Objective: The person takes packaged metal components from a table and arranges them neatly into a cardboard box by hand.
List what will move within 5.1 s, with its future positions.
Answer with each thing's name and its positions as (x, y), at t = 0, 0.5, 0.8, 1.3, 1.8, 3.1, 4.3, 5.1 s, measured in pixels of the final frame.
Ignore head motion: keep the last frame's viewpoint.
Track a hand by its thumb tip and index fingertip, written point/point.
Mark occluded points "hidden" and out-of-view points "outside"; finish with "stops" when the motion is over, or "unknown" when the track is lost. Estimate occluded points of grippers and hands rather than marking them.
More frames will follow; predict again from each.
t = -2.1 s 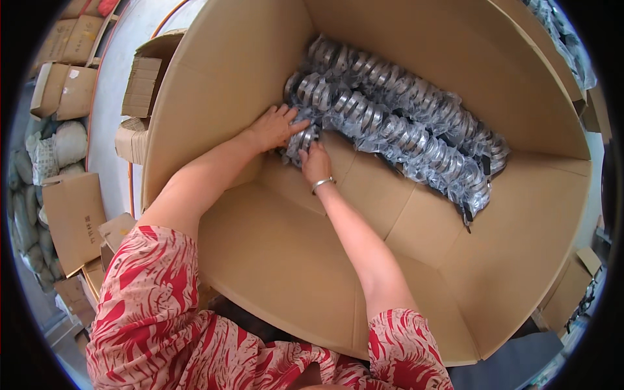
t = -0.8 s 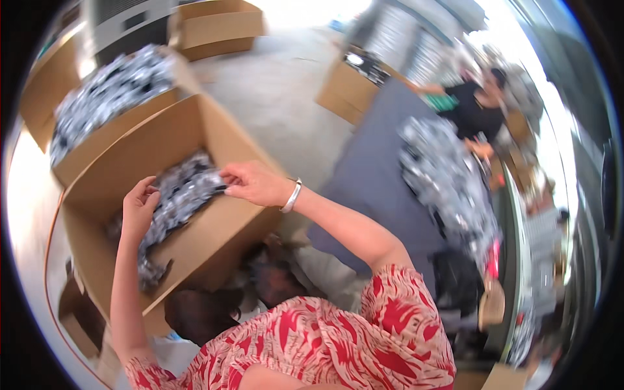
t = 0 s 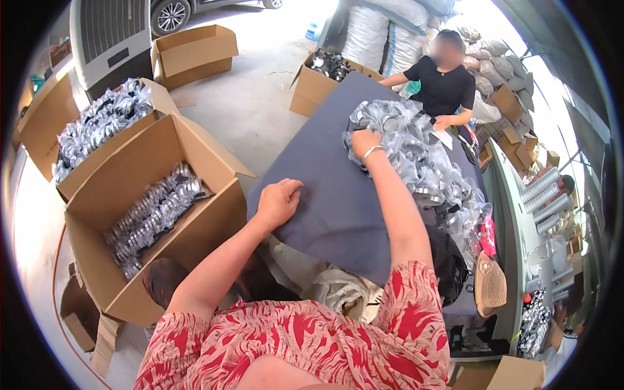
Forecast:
bundle of plastic-wrapped metal rings: (359, 139) (350, 126) (317, 166) (310, 190) (322, 204) (322, 209) (326, 199) (326, 197)
plastic-wrapped metal ring: hidden hidden hidden hidden (357, 156) (329, 183) hidden hidden
plastic-wrapped metal ring: hidden hidden hidden hidden hidden hidden (369, 174) (334, 195)
left hand: (296, 191)/(300, 186) (297, 188)/(296, 178) (308, 178)/(308, 174) (302, 184)/(307, 165) (319, 197)/(318, 190) (325, 195)/(329, 177) (325, 198)/(328, 182) (327, 194)/(330, 173)
right hand: (357, 141)/(357, 143) (352, 129)/(355, 123) (322, 178)/(321, 167) (315, 194)/(322, 191) (359, 155)/(359, 156) (333, 183)/(342, 179) (364, 166)/(365, 161) (328, 184)/(324, 186)

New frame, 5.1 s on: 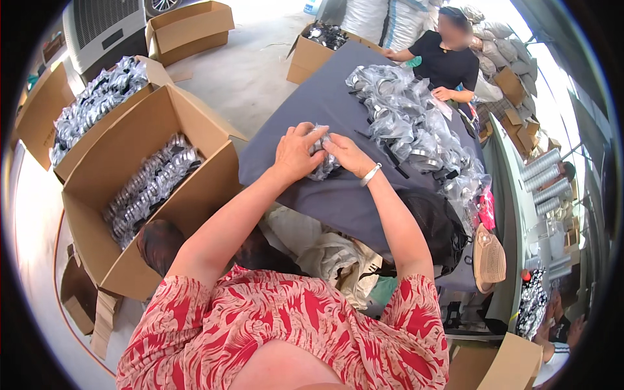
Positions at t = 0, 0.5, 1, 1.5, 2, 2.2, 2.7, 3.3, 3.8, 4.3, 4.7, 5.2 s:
bundle of plastic-wrapped metal rings: (321, 156) (327, 153) (327, 155) (328, 153) (325, 153) (327, 153) (326, 152) (326, 151) (330, 150) stops
right hand: (324, 143)/(320, 146) (372, 135)/(376, 132) (376, 128)/(381, 122) (379, 128)/(381, 128) (337, 145)/(332, 141) (334, 144)/(330, 145) (346, 86)/(345, 84) (325, 123)/(325, 130) (329, 120)/(331, 124) (331, 129)/(335, 134) (332, 127)/(328, 131) (350, 117)/(353, 124)

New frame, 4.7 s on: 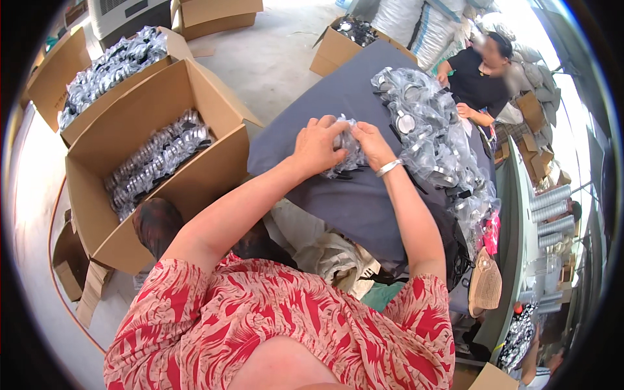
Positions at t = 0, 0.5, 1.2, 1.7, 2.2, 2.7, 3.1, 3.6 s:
plastic-wrapped metal ring: hidden hidden (397, 108) (368, 117) (362, 139) hidden hidden hidden
left hand: (342, 151)/(346, 126) (342, 153)/(348, 128) (345, 154)/(352, 130) (344, 153)/(352, 128) (344, 152)/(352, 128) (343, 153)/(349, 127) (343, 157)/(341, 119) (335, 156)/(334, 121)
right hand: (350, 126)/(344, 130) (369, 118)/(371, 125) (396, 112)/(397, 109) (380, 117)/(380, 111) (360, 140)/(366, 134) (362, 149)/(355, 149) (353, 157)/(350, 155) (349, 156)/(350, 156)

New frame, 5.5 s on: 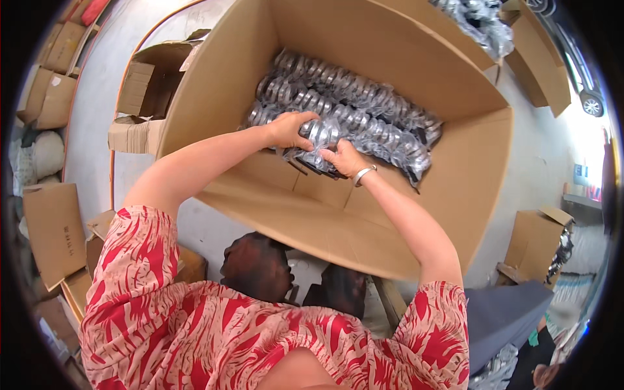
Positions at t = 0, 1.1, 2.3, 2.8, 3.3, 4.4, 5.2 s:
bundle of plastic-wrapped metal rings: (320, 140) (293, 153) (292, 153) (305, 149) stops
bundle of plastic-wrapped metal rings: hidden hidden hidden hidden hidden (460, 375) (420, 369)
left hand: (308, 151)/(318, 120) (281, 161)/(294, 135) (275, 165)/(288, 129) (245, 117)/(249, 94) (287, 109)/(300, 91) (434, 343)/(440, 345) (430, 370)/(440, 368)
right hand: (319, 150)/(320, 147) (292, 166)/(302, 158) (303, 178)/(313, 160) (330, 173)/(336, 165) (414, 192)/(421, 178) (458, 374)/(457, 379) (442, 368)/(446, 361)

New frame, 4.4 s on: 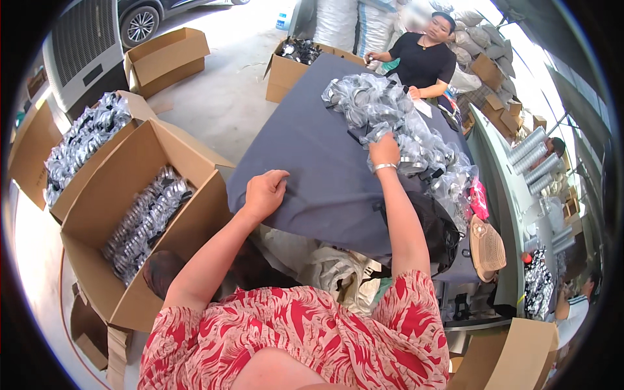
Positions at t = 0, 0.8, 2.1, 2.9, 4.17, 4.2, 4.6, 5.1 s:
bundle of plastic-wrapped metal rings: (378, 139) (317, 189) (320, 191) (313, 180) (326, 176) stops
plastic-wrapped metal ring: hidden hidden hidden hidden hidden hidden (396, 160) (377, 160)
left hand: (283, 181)/(287, 174) (318, 178)/(317, 168) (320, 178)/(323, 167) (315, 176)/(316, 155) (329, 173)/(327, 152) stops
right hand: (376, 142)/(385, 140) (333, 164)/(327, 161) (312, 144)/(327, 154) (319, 178)/(317, 177) (342, 152)/(344, 150) (348, 150)/(354, 147) (401, 164)/(402, 163) (385, 153)/(380, 141)

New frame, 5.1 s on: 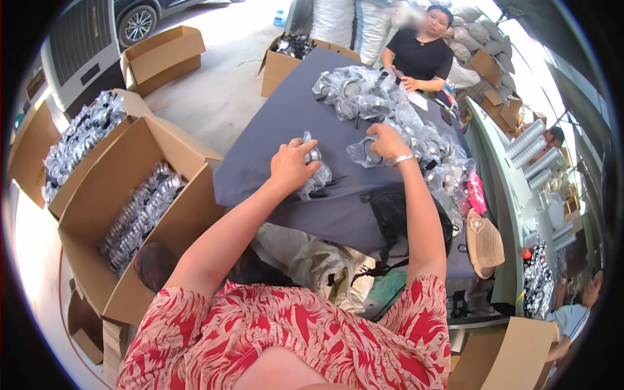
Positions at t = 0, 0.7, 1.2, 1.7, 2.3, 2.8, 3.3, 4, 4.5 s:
plastic-wrapped metal ring: (366, 152) (319, 163) hidden hidden hidden hidden hidden hidden hidden
left hand: (316, 165)/(315, 143) (315, 164)/(316, 141) (316, 165)/(322, 143) (315, 167)/(320, 144) (316, 167)/(321, 144) (316, 168)/(321, 146) (313, 165)/(299, 131) (313, 175)/(305, 143) (302, 179)/(295, 146)
right hand: (374, 144)/(369, 132) (317, 139)/(311, 147) (375, 129)/(387, 129) (387, 137)/(399, 129) (330, 145)/(333, 145) (324, 155)/(321, 151) (322, 156)/(322, 153) (321, 165)/(317, 157) (311, 170)/(308, 163)

